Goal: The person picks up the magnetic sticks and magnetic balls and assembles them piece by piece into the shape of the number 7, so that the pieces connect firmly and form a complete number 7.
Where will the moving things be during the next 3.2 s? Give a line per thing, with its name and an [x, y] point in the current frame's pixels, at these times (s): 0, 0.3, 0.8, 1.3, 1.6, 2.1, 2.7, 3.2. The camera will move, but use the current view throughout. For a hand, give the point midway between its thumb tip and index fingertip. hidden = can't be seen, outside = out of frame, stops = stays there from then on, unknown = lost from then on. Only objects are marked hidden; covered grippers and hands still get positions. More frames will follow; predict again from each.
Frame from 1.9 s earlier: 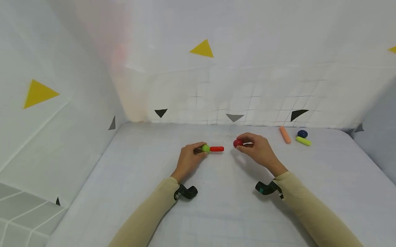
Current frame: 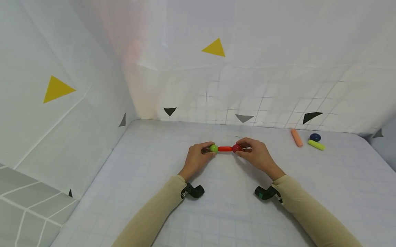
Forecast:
right hand: [241, 149] [241, 149] [241, 150] [241, 150] [247, 147] [265, 139] [287, 138] [301, 137]

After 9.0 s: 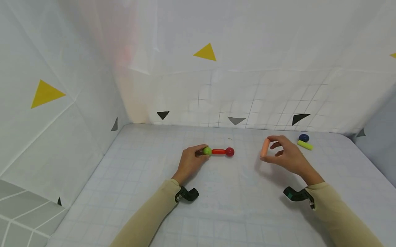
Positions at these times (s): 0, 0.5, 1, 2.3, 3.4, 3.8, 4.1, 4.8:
peach magnetic stick: [265, 148] [257, 152] [247, 157] [231, 165] [225, 164] stops
right hand: [268, 148] [260, 151] [250, 157] [233, 166] [228, 166] stops

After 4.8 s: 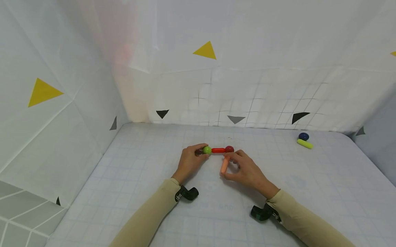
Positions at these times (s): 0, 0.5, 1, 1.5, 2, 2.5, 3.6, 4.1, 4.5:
left hand: [213, 151] [212, 150] [213, 151] [213, 151] [212, 151] [211, 148] [227, 161] [230, 163] [231, 163]
right hand: [227, 166] [228, 167] [228, 166] [229, 167] [237, 160] [240, 160] [238, 164] [238, 164] [249, 156]

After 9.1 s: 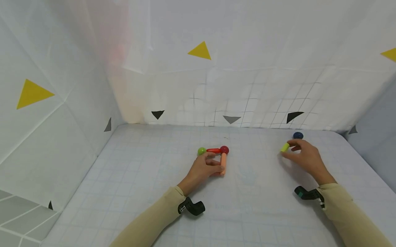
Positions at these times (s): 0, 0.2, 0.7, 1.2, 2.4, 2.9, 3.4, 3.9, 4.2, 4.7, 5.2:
yellow-green magnetic stick: [285, 148] [279, 148] [269, 150] [262, 153] [239, 168] [232, 174] [226, 180] [223, 183] stops
right hand: [289, 149] [283, 150] [273, 151] [266, 154] [243, 170] [235, 175] [229, 182] [226, 184] stops

